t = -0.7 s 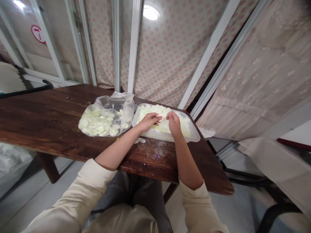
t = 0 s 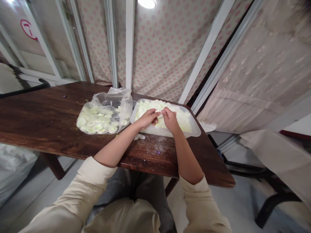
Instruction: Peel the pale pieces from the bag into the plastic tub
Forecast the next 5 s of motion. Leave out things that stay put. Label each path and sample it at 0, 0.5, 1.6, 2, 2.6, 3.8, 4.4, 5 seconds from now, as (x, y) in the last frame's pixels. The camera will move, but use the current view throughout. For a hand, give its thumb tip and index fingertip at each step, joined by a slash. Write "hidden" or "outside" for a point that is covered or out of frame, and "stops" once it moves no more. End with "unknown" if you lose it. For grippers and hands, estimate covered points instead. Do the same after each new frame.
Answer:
right hand: (162, 111)/(163, 116) (168, 108)/(167, 113) (168, 108)/(170, 116) (163, 110)/(165, 116) (169, 108)/(170, 114) (165, 109)/(166, 114) stops

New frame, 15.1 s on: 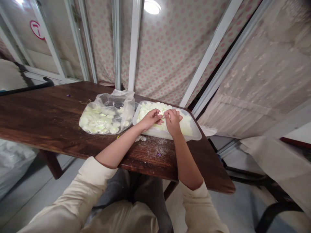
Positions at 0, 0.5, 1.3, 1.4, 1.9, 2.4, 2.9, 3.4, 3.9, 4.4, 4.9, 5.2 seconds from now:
right hand: (167, 112)/(166, 115) (166, 113)/(166, 117) (167, 113)/(166, 117) (167, 112)/(166, 116) (174, 111)/(172, 116) (176, 110)/(173, 117) (180, 109)/(179, 115) (177, 109)/(180, 115) (179, 109)/(179, 113) (184, 109)/(178, 116) (178, 108)/(177, 118) (179, 112)/(180, 114)

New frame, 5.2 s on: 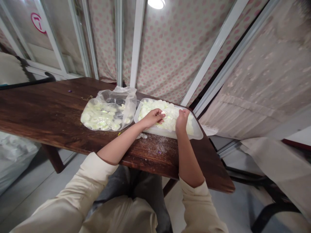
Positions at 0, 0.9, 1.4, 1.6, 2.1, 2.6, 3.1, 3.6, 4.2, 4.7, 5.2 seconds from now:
right hand: (181, 110)/(182, 113) (170, 111)/(171, 112) (168, 114)/(166, 114) (169, 113)/(167, 113) (167, 111)/(167, 114) (167, 111)/(167, 115) (168, 111)/(168, 115) (170, 110)/(169, 114) (168, 111)/(168, 116) (172, 110)/(170, 115) (168, 110)/(168, 115)

